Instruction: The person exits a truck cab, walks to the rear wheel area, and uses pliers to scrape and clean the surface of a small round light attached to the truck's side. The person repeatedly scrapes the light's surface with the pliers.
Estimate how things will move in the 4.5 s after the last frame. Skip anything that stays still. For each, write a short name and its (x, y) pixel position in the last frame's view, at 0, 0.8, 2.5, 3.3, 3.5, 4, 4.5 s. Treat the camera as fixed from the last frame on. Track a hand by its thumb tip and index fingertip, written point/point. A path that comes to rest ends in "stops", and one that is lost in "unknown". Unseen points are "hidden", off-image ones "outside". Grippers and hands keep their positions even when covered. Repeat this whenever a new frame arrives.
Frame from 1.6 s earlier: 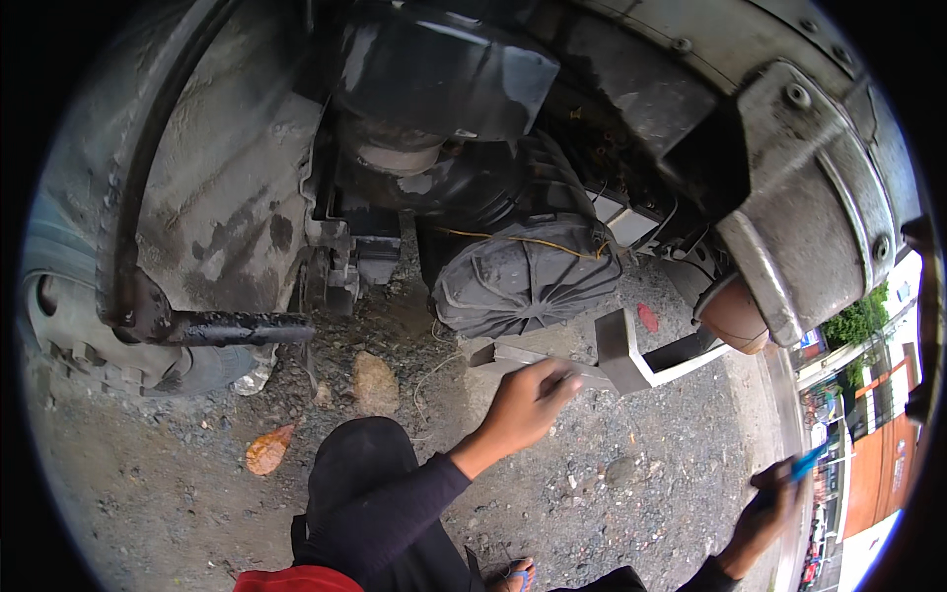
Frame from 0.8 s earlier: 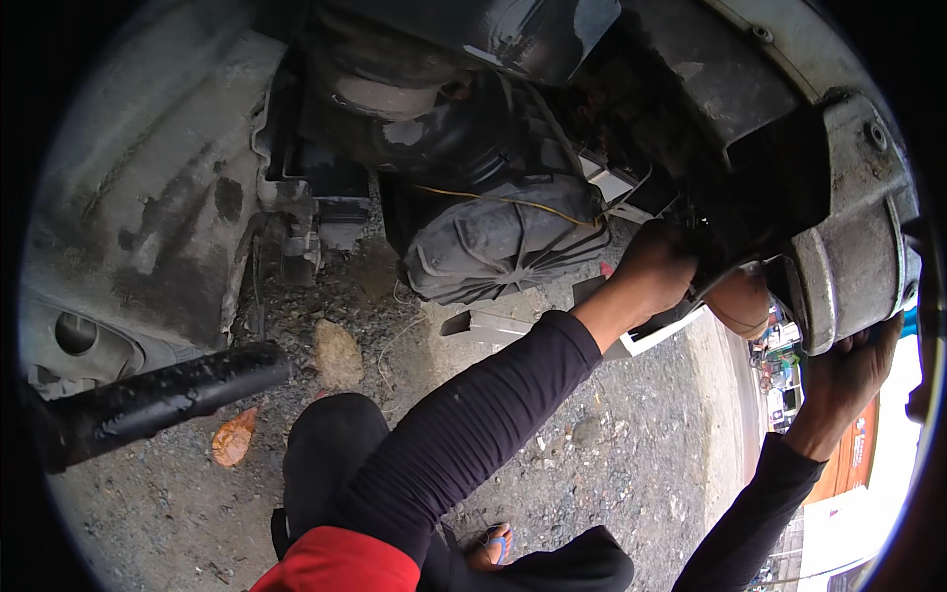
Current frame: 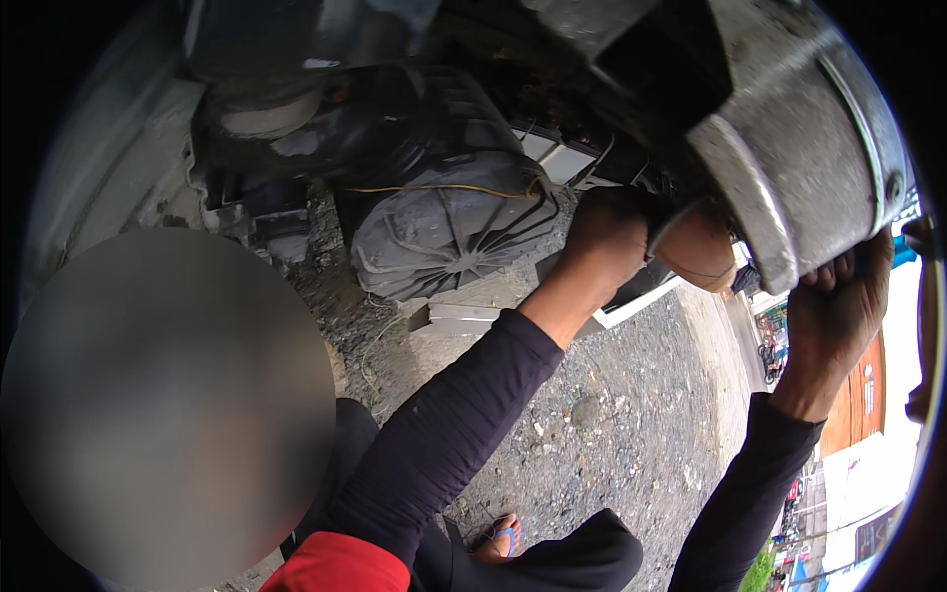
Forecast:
blue-handled screwdriver: (903, 249) (718, 402) (493, 521) (505, 530) (508, 529) stops
left hand: (647, 221)/(668, 223) (559, 172)/(569, 167) (554, 322)/(570, 292) (555, 326)/(576, 294) stops
right hand: (883, 222)/(859, 208) (695, 399)/(670, 422) (503, 528)/(500, 517) (521, 538)/(518, 530) (521, 541)/(522, 529) (524, 544)/(527, 530) (525, 545)/(531, 530)

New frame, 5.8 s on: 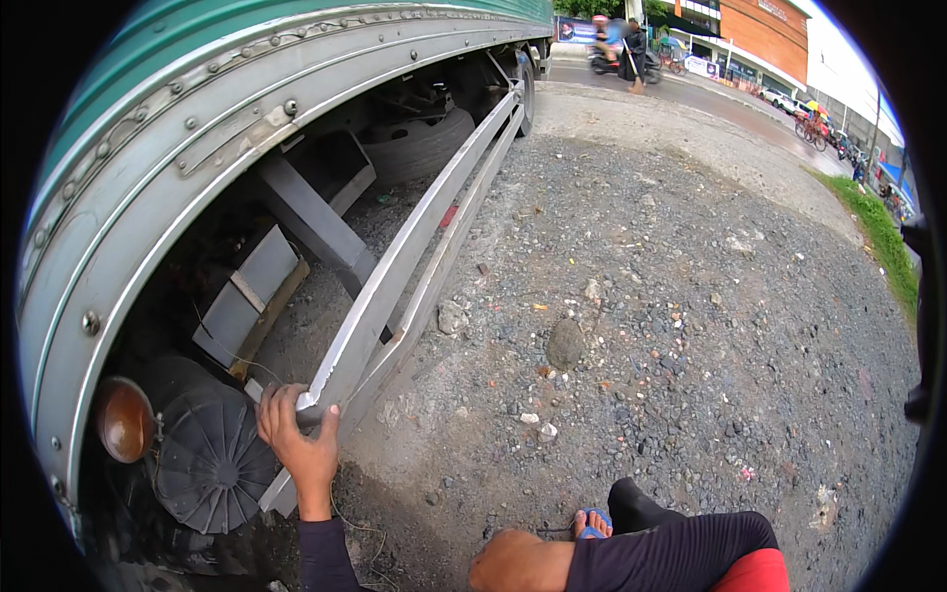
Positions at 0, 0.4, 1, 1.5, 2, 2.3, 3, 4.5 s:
blue-handled screwdriver: hidden (491, 559) (602, 491) outside hidden hidden hidden hidden
left hand: (331, 413)/(304, 389) (340, 492)/(291, 452) unknown
right hand: (506, 584)/(501, 578) (506, 550)/(510, 548) (620, 501)/(616, 485) unknown

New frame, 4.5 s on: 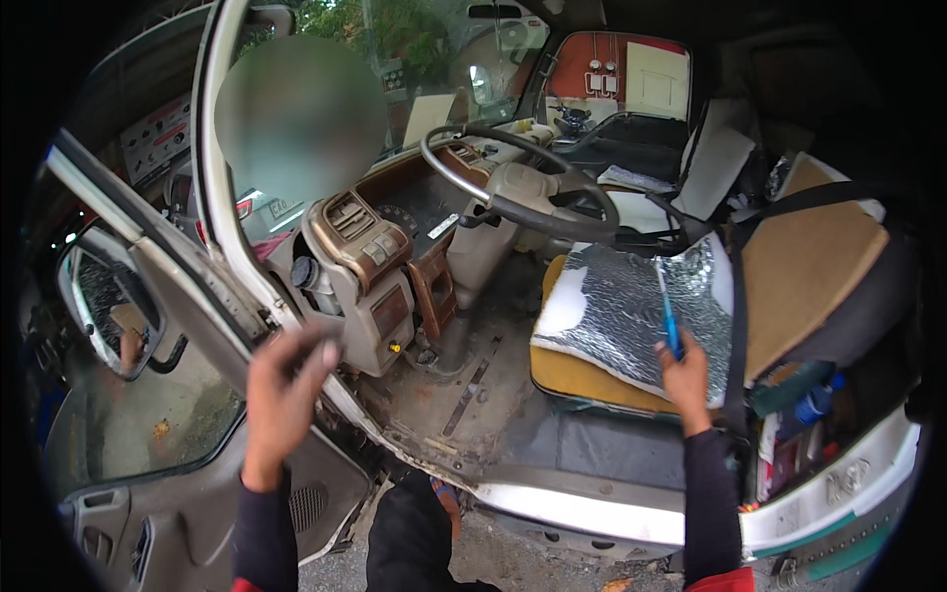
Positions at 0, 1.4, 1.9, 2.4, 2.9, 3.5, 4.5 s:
blue-handled screwdriver: (670, 326) (665, 379) (668, 350) (679, 308) outside hidden hidden
yellow and black pliers: hidden (467, 165) (475, 97) (651, 63) outside hidden hidden
left hand: (336, 352)/(335, 333) (466, 160)/(457, 161) (471, 95)/(467, 88) (661, 46)/(670, 30) outside unknown
right hand: (662, 345)/(673, 332) (663, 378)/(680, 386) (668, 358)/(678, 350) (683, 322)/(691, 319) outside unknown

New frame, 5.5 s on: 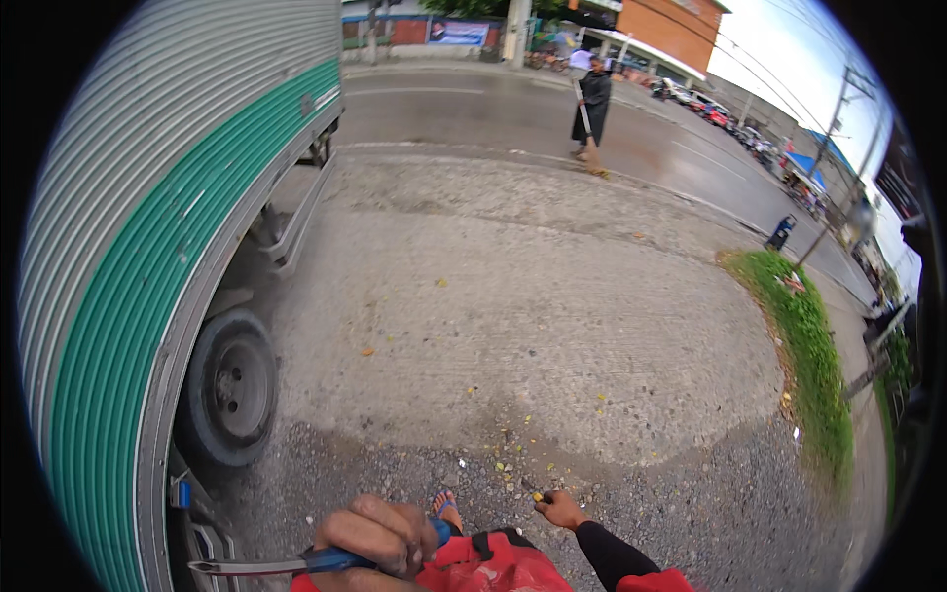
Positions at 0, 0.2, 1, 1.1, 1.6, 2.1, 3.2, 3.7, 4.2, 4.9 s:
blue-handled screwdriver: (323, 561) (330, 396) (360, 213) (358, 206) (357, 205) (364, 241) (352, 188) stops
yellow and black pliers: (542, 496) (560, 510) (428, 193) (412, 190) (368, 173) (343, 163) (335, 158) stops
left hand: outside (430, 288)/(416, 276) (363, 212)/(366, 208) (359, 206)/(360, 202) (362, 200)/(358, 203) (366, 238)/(363, 240) (332, 141)/(322, 147) (333, 143)/(316, 149) (333, 142)/(315, 149) (332, 141)/(325, 145)
right hand: (535, 505)/(542, 502) (547, 511)/(554, 520) (425, 198)/(428, 202) (409, 195)/(413, 198) (368, 171)/(371, 175) (346, 164)/(345, 163) (339, 161)/(339, 162) stops

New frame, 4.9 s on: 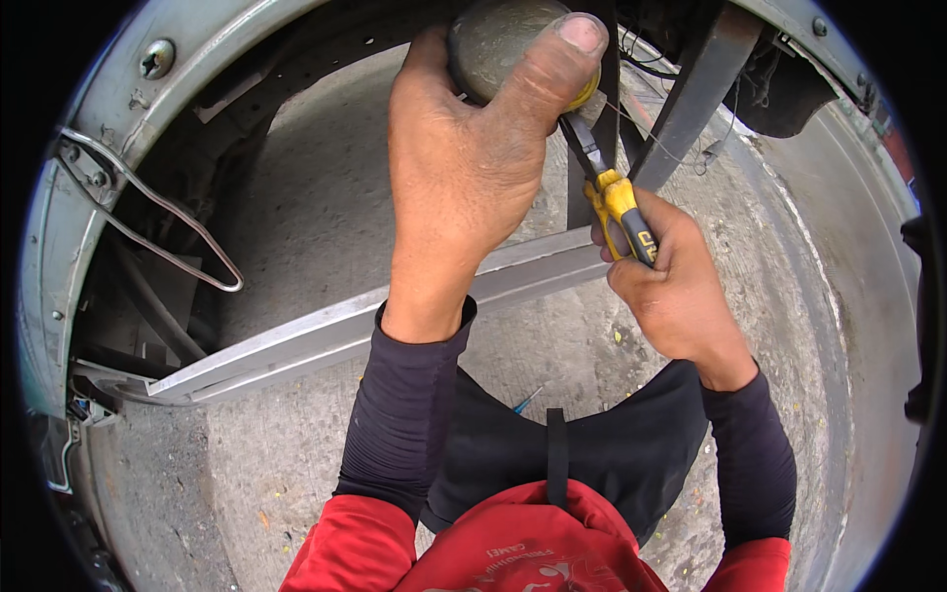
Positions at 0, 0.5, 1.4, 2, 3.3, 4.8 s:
yellow and black pliers: (614, 194) (594, 194) (632, 164) (630, 169) (589, 186) (586, 205)
left hand: (604, 23)/(548, 34) (611, 11)/(549, 35) (625, 27)/(550, 28) (637, 15)/(549, 24) (539, 125)/(542, 129) (594, 148)/(519, 26)
right hand: (624, 266)/(602, 230) (598, 242)/(583, 195) (651, 218)/(653, 208) (660, 251)/(642, 208) (584, 230)/(583, 178) (588, 265)/(587, 224)

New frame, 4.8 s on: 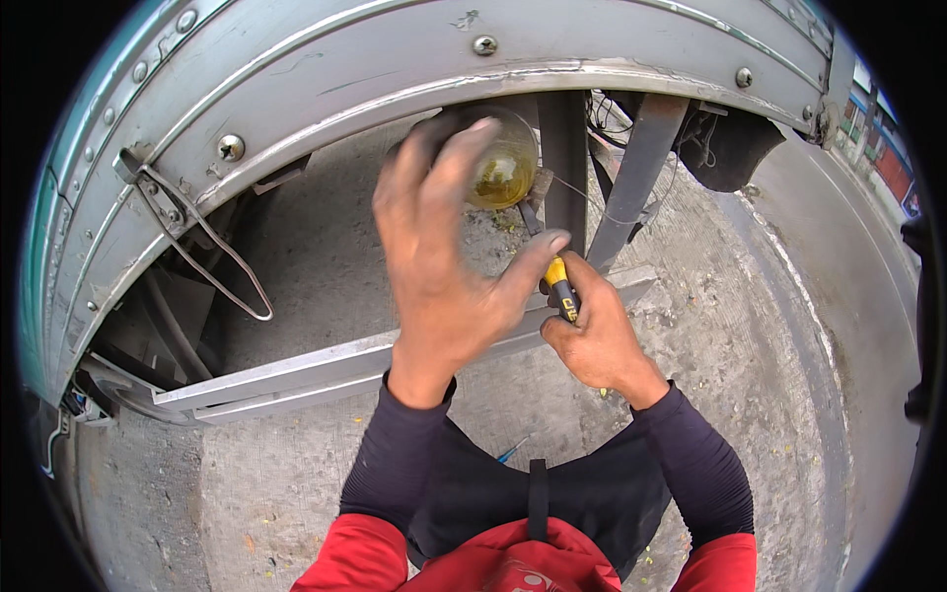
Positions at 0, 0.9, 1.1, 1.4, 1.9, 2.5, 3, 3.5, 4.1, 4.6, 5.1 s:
yellow and black pliers: (552, 269) (545, 266) (535, 279) (548, 265) (555, 260) (545, 272) (561, 260) (564, 236) (556, 245) (544, 253) (524, 252)
left hand: (543, 225)/(479, 137) (477, 222)/(481, 118) (478, 217)/(485, 113) (479, 214)/(486, 103) (467, 303)/(401, 244) (495, 202)/(485, 110) (476, 202)/(522, 114) (504, 205)/(533, 119) (504, 211)/(527, 119) (502, 209)/(527, 125) (499, 205)/(524, 120)
right hand: (552, 320)/(553, 285) (531, 298)/(542, 287) (522, 311)/(541, 310) (535, 302)/(550, 308) (541, 304)/(556, 295) (527, 304)/(537, 273) (558, 311)/(575, 282) (591, 292)/(598, 269) (565, 295)/(575, 260) (529, 313)/(557, 289) (504, 309)/(533, 296)

